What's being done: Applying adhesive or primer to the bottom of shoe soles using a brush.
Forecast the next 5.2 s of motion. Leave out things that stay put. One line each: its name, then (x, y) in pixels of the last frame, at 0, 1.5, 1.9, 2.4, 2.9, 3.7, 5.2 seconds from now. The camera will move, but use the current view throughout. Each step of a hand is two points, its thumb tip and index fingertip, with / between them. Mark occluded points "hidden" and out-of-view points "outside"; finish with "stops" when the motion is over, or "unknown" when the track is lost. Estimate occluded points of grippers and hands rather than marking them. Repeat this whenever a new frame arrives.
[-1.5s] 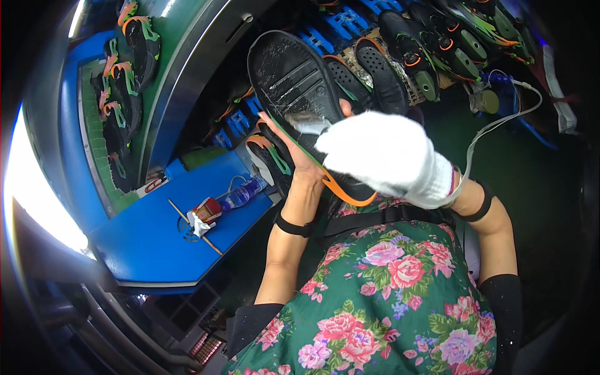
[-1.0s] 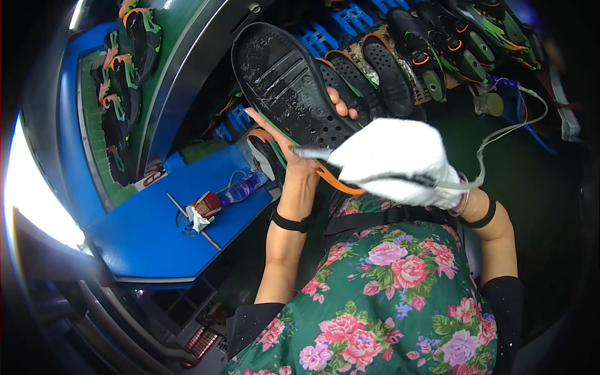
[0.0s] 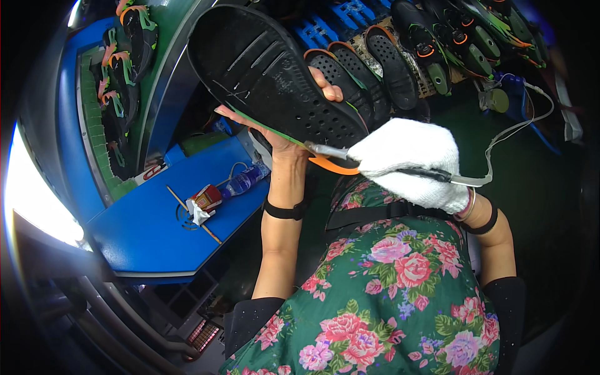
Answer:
adhesive brush with feed tube: (341, 154) (358, 147) (353, 149) (345, 165) (351, 184) (360, 97) (337, 72)
black sole with orange and green trim: (277, 86) (283, 81) (296, 79) (340, 91) (344, 101) (334, 83) (316, 67)
left hand: (212, 121)/(293, 55) (211, 115)/(300, 50) (215, 106)/(316, 40) (272, 72)/(358, 69) (288, 65)/(352, 69) (285, 102)/(328, 80) (284, 80)/(348, 43)
right hand: (372, 175)/(367, 165) (382, 172)/(380, 164) (386, 175)/(380, 167) (374, 198)/(359, 193) (382, 188)/(373, 184) (394, 143)/(381, 120) (378, 112)/(369, 96)

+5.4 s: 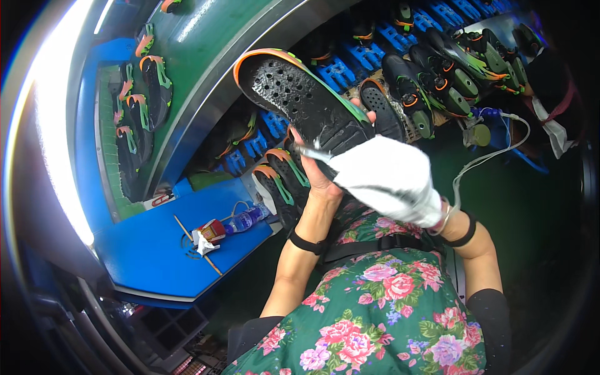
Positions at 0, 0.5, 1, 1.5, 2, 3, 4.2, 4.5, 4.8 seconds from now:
adhesive brush with feed tube: (324, 157) (344, 153) (344, 198) (349, 177) (354, 186) (356, 208) (418, 137) (418, 141) (434, 150)
black sole with orange and green trim: (307, 111) (304, 109) (312, 111) (349, 117) (366, 110) (357, 108) (181, 44) stops
black sole with orange and green trim: outside outside outside outside outside outside outside outside (229, 33)
left hand: (284, 128)/(342, 96) (276, 124)/(331, 85) (275, 123)/(357, 104) (298, 118)/(360, 103) (320, 105)/(364, 101) (319, 107)/(365, 103) outside outside (191, 112)/(171, 103)
right hand: (358, 183)/(347, 178) (366, 186)/(355, 179) (375, 212)/(370, 207) (376, 206)/(365, 202) (380, 219)/(362, 214) (381, 212)/(380, 207) (427, 139)/(418, 128) (432, 144)/(424, 134) (456, 152)/(453, 141)

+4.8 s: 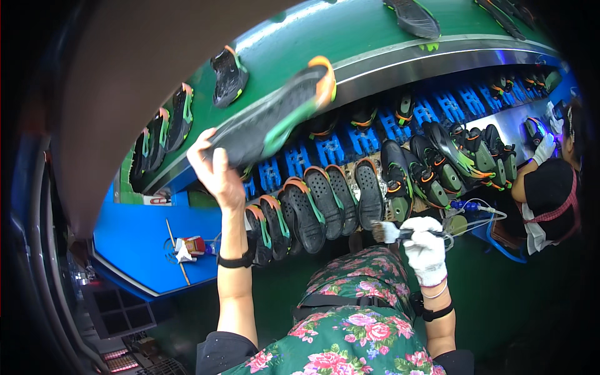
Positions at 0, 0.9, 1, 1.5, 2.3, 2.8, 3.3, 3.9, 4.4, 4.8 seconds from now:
adhesive brush with feed tube: (399, 233) (331, 226) (328, 222) (317, 204) (315, 218) (318, 220) (321, 229) (316, 242) (321, 244) (325, 244)
black sole with orange and green trim: (267, 117) (328, 249) (326, 237) (342, 225) (323, 215) (319, 206) (306, 199) (299, 192) (293, 188) (292, 189)
left hand: (218, 149)/(204, 135) (297, 224)/(348, 234) (291, 219)/(340, 217) (301, 216)/(354, 209) (288, 208)/(331, 199) (283, 198)/(334, 195) (266, 193)/(329, 193) (253, 194)/(317, 180) (242, 199)/(317, 188) (242, 201)/(315, 189)
right hand: (418, 238)/(418, 229) (341, 240)/(338, 227) (340, 236)/(337, 223) (338, 243)/(329, 225) (334, 244)/(326, 231) (325, 253)/(317, 246) (334, 256)/(328, 245) (334, 267)/(327, 259) (334, 268)/(329, 265) (341, 266)/(337, 260)

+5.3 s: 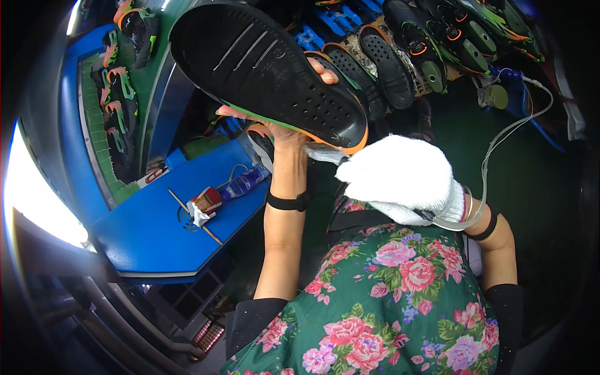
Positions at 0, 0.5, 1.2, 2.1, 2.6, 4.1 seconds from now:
adhesive brush with feed tube: (334, 157) (347, 140) (339, 152) (347, 168) (357, 106) (342, 53)
black sole with orange and green trim: (270, 77) (271, 78) (277, 75) (351, 89) (356, 108) (332, 75)
left hand: (215, 124)/(303, 65) (217, 124)/(304, 66) (224, 101)/(315, 71) (293, 64)/(358, 66) (342, 111)/(362, 102) (298, 90)/(366, 61)
right hand: (365, 193)/(349, 188) (378, 173)/(373, 167) (370, 184)/(358, 177) (376, 184)/(365, 180) (391, 136)/(379, 122) (381, 117)/(362, 96)

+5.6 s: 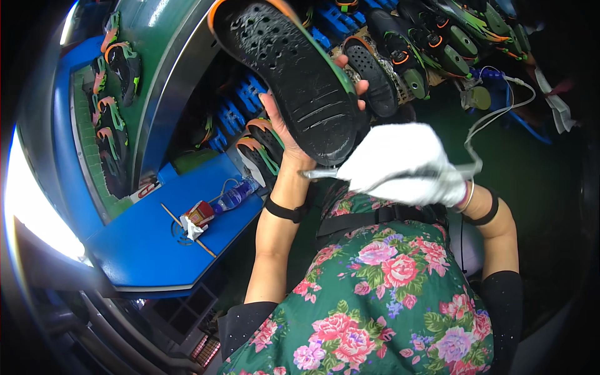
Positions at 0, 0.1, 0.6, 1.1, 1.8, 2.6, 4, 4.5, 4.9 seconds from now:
adhesive brush with feed tube: (330, 173) (333, 140) (336, 148) (329, 182) (348, 47) (365, 126) (357, 123) (356, 90) (340, 40)
black sole with orange and green trim: (295, 80) (301, 74) (331, 82) (343, 80) (336, 89) (140, 43) (133, 36) stops
black sole with orange and green trim: hidden hidden hidden hidden hidden outside (334, 150) (347, 125) (366, 106)
left hand: (249, 94)/(321, 52) (251, 91)/(326, 53) (279, 78)/(349, 69) (294, 75)/(343, 67) (298, 94)/(352, 83) (130, 69)/(157, 21) (287, 93)/(303, 91) (295, 110)/(366, 100) (299, 106)/(361, 75)
right hand: (367, 188)/(356, 184) (366, 167)/(358, 157) (364, 186)/(347, 178) (369, 205)/(350, 200) (377, 92)/(349, 78) (384, 129)/(373, 116) (385, 139)/(376, 118) (392, 129)/(383, 104) (368, 111)/(349, 87)

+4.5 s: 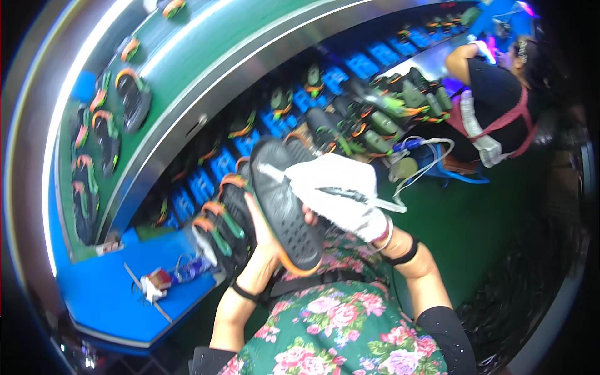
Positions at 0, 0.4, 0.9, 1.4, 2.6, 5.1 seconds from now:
adhesive brush with feed tube: (283, 177) (275, 144) (258, 181) (268, 169) (275, 210) (296, 217)
black sole with orange and green trim: (284, 206) (298, 191) (287, 193) (276, 196) (248, 176) (262, 164)
left hand: (244, 195)/(297, 186) (247, 191)/(294, 166) (247, 194)/(292, 178) (235, 196)/(278, 175) (203, 182)/(268, 159) (213, 164)/(282, 143)
right hand: (308, 202)/(301, 185) (292, 191)/(279, 176) (287, 209)/(274, 195) (291, 204)/(276, 190) (302, 233)/(293, 222) (319, 238)/(308, 234)

